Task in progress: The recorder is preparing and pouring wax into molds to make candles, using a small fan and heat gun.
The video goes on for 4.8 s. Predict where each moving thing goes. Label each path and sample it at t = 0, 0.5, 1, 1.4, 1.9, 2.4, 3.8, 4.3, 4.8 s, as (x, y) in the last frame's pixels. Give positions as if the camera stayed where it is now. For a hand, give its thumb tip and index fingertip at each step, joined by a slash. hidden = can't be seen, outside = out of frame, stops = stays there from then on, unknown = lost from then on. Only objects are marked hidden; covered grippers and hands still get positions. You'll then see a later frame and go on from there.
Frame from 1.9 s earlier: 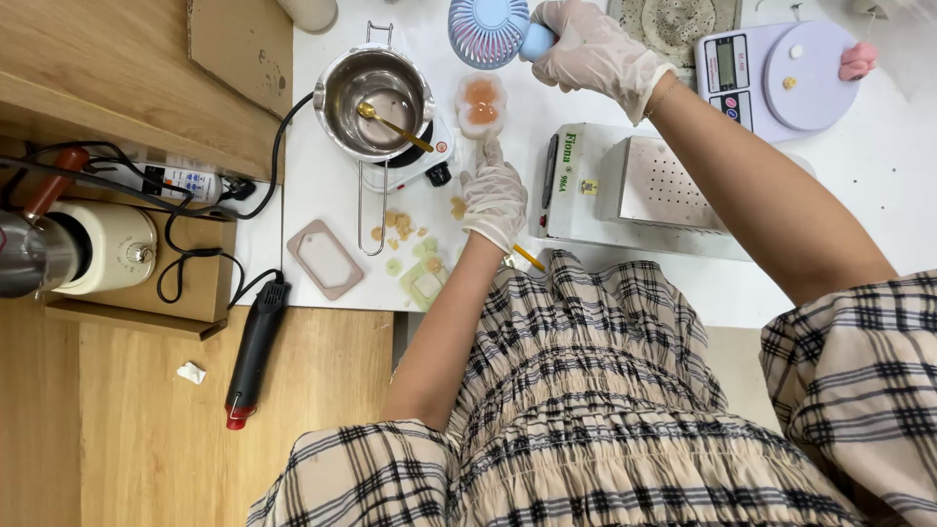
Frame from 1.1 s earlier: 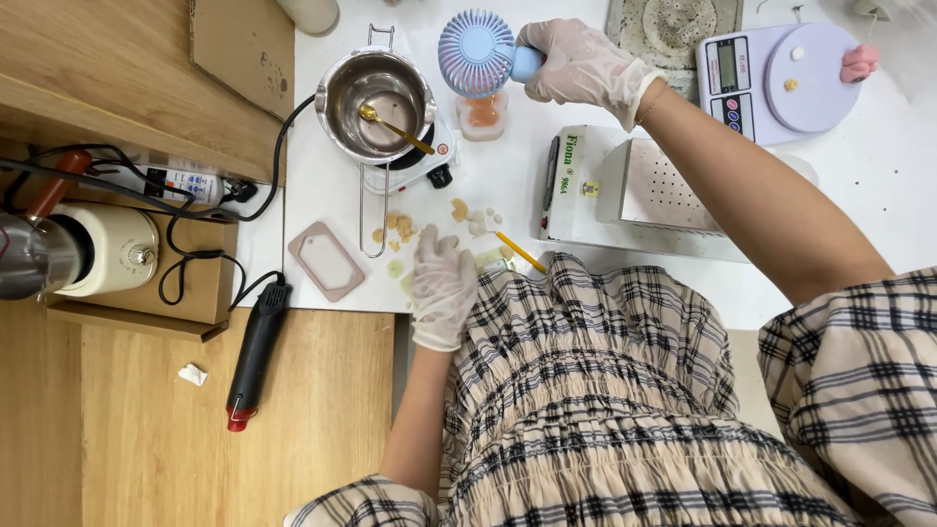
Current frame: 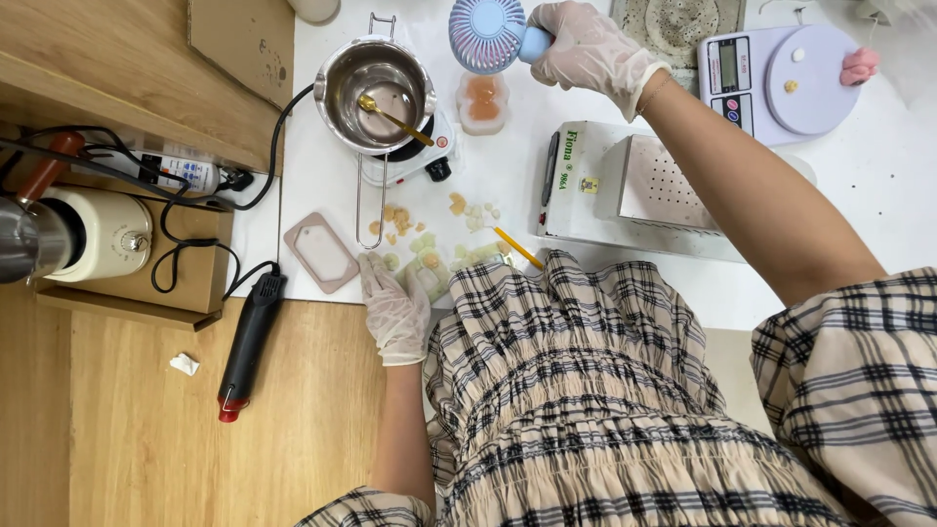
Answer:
light blue handheld fan: (495, 34) (505, 41) (528, 49) (519, 121) (516, 163) (520, 169) (488, 37) (481, 35) (489, 46)
left hand: (411, 268)/(370, 252) (418, 263)/(374, 248) (423, 257)/(384, 232) (404, 258)/(381, 228) (398, 252)/(379, 230) (401, 250)/(381, 226) (393, 255)/(381, 231) (399, 258)/(384, 231) (390, 256)/(385, 234)
right hand: (544, 71)/(534, 49) (550, 80)/(541, 51) (566, 100)/(562, 62) (519, 178)/(530, 136) (507, 209)/(516, 180) (505, 211)/(515, 181) (502, 82)/(513, 64) (496, 77)/(508, 65) (502, 85)/(513, 78)

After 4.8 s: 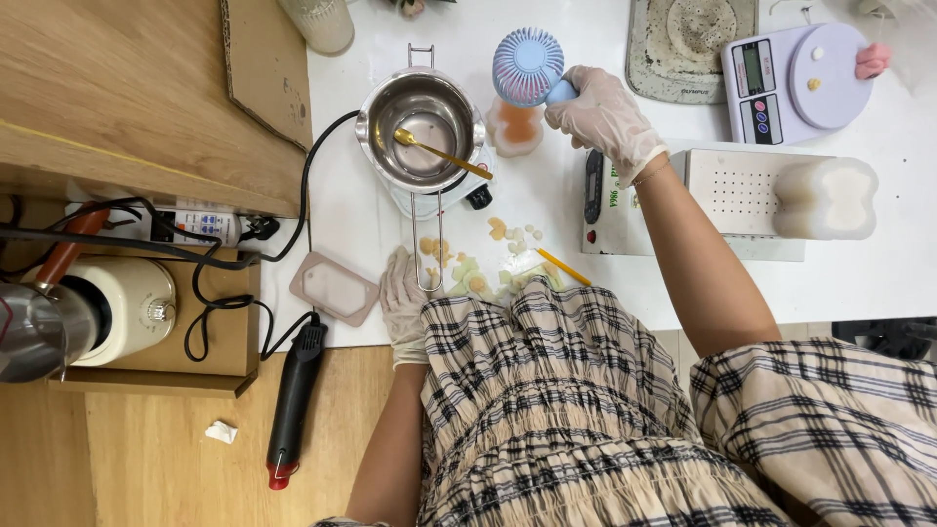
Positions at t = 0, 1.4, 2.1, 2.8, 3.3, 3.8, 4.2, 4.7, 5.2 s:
light blue handheld fan: (534, 72) (568, 74) (531, 143) (524, 175) (522, 177) (520, 179) (519, 182) (533, 167) (563, 110)
right hand: (550, 114)/(556, 102) (569, 117)/(571, 116) (543, 187)/(551, 157) (533, 211)/(540, 187) (531, 216)/(538, 191) (529, 217)/(535, 192) (527, 218)/(535, 192) (535, 204)/(541, 185) (557, 159)/(564, 149)

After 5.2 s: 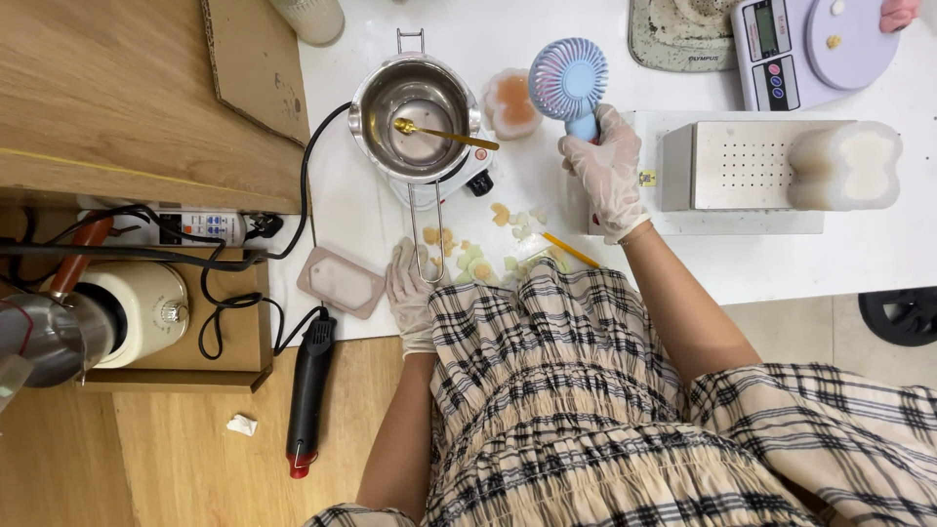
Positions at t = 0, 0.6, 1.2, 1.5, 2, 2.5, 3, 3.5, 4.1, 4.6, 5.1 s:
light blue handheld fan: (571, 88) (565, 55) (563, 35) (566, 36) (583, 29) (580, 25) (568, 45) (583, 50) (587, 60) (588, 69) (587, 68)
left hand: (438, 266)/(417, 244) (431, 269)/(414, 252) (430, 272)/(416, 250) (441, 269)/(417, 243) (452, 267)/(427, 243) (460, 269)/(430, 248) (503, 311)/(496, 298) (555, 218)/(525, 172) (567, 101)/(515, 97) (565, 93)/(507, 93) (556, 89)/(502, 98)
right hand: (566, 141)/(573, 130) (572, 107)/(576, 93) (575, 89)/(582, 70) (580, 88)/(587, 58) (601, 81)/(600, 60) (601, 79)/(601, 55) (585, 97)/(588, 75) (592, 105)/(595, 91) (584, 106)/(586, 102) (572, 106)/(581, 104) (569, 103)/(577, 90)

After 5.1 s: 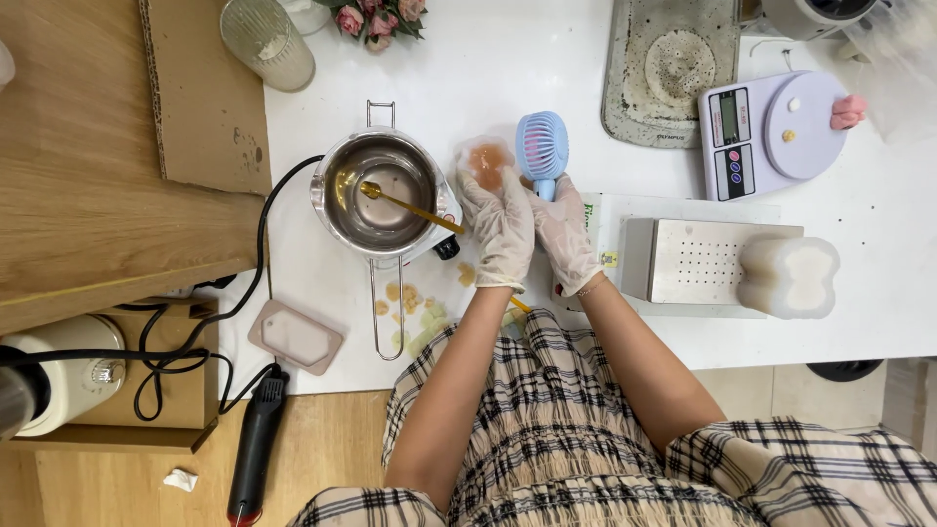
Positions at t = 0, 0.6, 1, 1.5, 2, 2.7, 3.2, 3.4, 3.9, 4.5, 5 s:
light blue handheld fan: (542, 155) (537, 150) (540, 156) (541, 165) (545, 167) (563, 154) (556, 124) (551, 126) (537, 149) (525, 152) (529, 148)
translucent silicone mold with orange wax: (486, 165) (486, 165) (486, 165) (486, 165) (486, 165) (486, 165) (486, 165) (486, 165) (469, 161) stops
left hand: (510, 172)/(457, 167) (505, 173)/(454, 158) (519, 195)/(465, 184) (517, 197)/(466, 182) (520, 200)/(469, 185) (547, 244)/(476, 201) (514, 188)/(477, 158) (500, 147)/(454, 124) (468, 141)/(444, 125) (470, 141)/(448, 138) (464, 132)/(475, 146)
right hand: (521, 190)/(532, 173) (517, 184)/(531, 173) (527, 196)/(538, 179) (535, 205)/(553, 177) (534, 203)/(557, 175) (558, 193)/(571, 166) (551, 167)/(557, 141) (529, 166)/(526, 143) (510, 188)/(512, 149) (492, 182)/(501, 152) (498, 186)/(501, 151)

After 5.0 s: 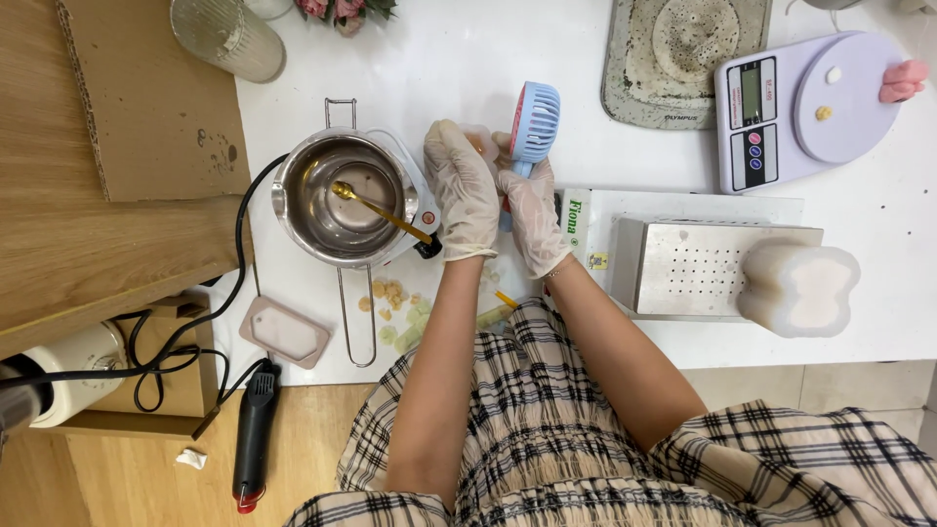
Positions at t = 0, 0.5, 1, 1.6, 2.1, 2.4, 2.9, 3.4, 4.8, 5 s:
light blue handheld fan: (533, 135) (533, 132) (548, 123) (605, 125) (671, 179) (736, 210) (814, 262) (877, 292) (809, 342) (794, 339)
translucent silicone mold with orange wax: (471, 151) (472, 149) (480, 141) (519, 149) (572, 208) (617, 233) (704, 276) (762, 297) (717, 273) (710, 270)
left hand: (451, 128)/(469, 138) (452, 129)/(469, 137) (461, 120)/(477, 122) (486, 136)/(518, 131) (544, 206)/(582, 189) (590, 226)/(625, 199) (705, 276)/(737, 259) (775, 326)/(773, 288) (672, 264)/(665, 225) (668, 256)/(658, 221)
right hand: (498, 178)/(502, 138) (496, 174)/(502, 138) (507, 164)/(514, 128) (554, 181)/(560, 133) (605, 241)/(613, 183) (652, 269)/(666, 211) (722, 307)/(743, 250) (779, 332)/(804, 272) (748, 382)/(780, 349) (737, 379)/(769, 352)

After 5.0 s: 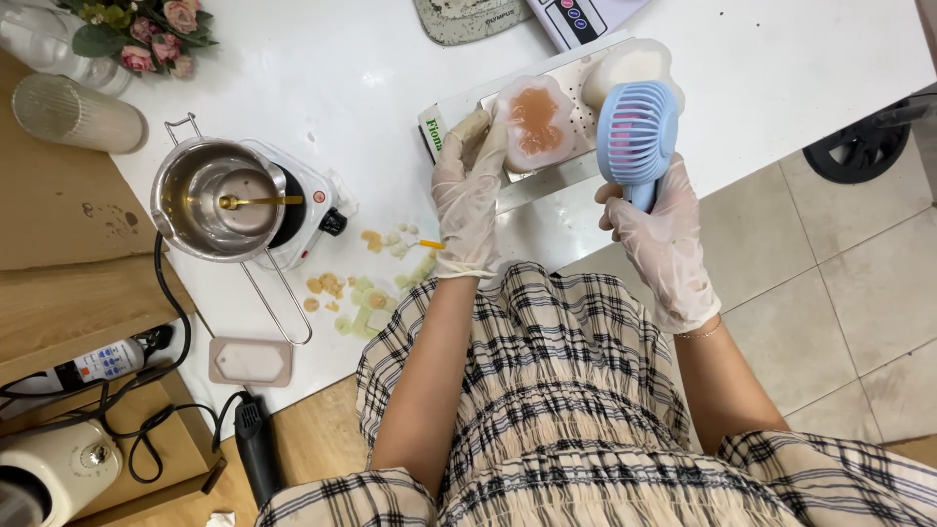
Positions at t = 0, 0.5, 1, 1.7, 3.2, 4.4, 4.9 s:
light blue handheld fan: (637, 143) (618, 147) (600, 194) (604, 126) (561, 97) (604, 143) (569, 213)
translucent silicone mold with orange wax: (534, 123) (514, 138) stops
left hand: (499, 131)/(488, 112) (465, 140)/(473, 127) (441, 267)/(444, 264) (428, 278)/(427, 276) (458, 279)/(448, 284) stops
right hand: (614, 204)/(629, 168) (600, 191)/(620, 156) (601, 226)/(623, 186) (608, 169)/(625, 135) (584, 139)/(598, 87) (599, 187)/(625, 162) (573, 248)/(594, 209)

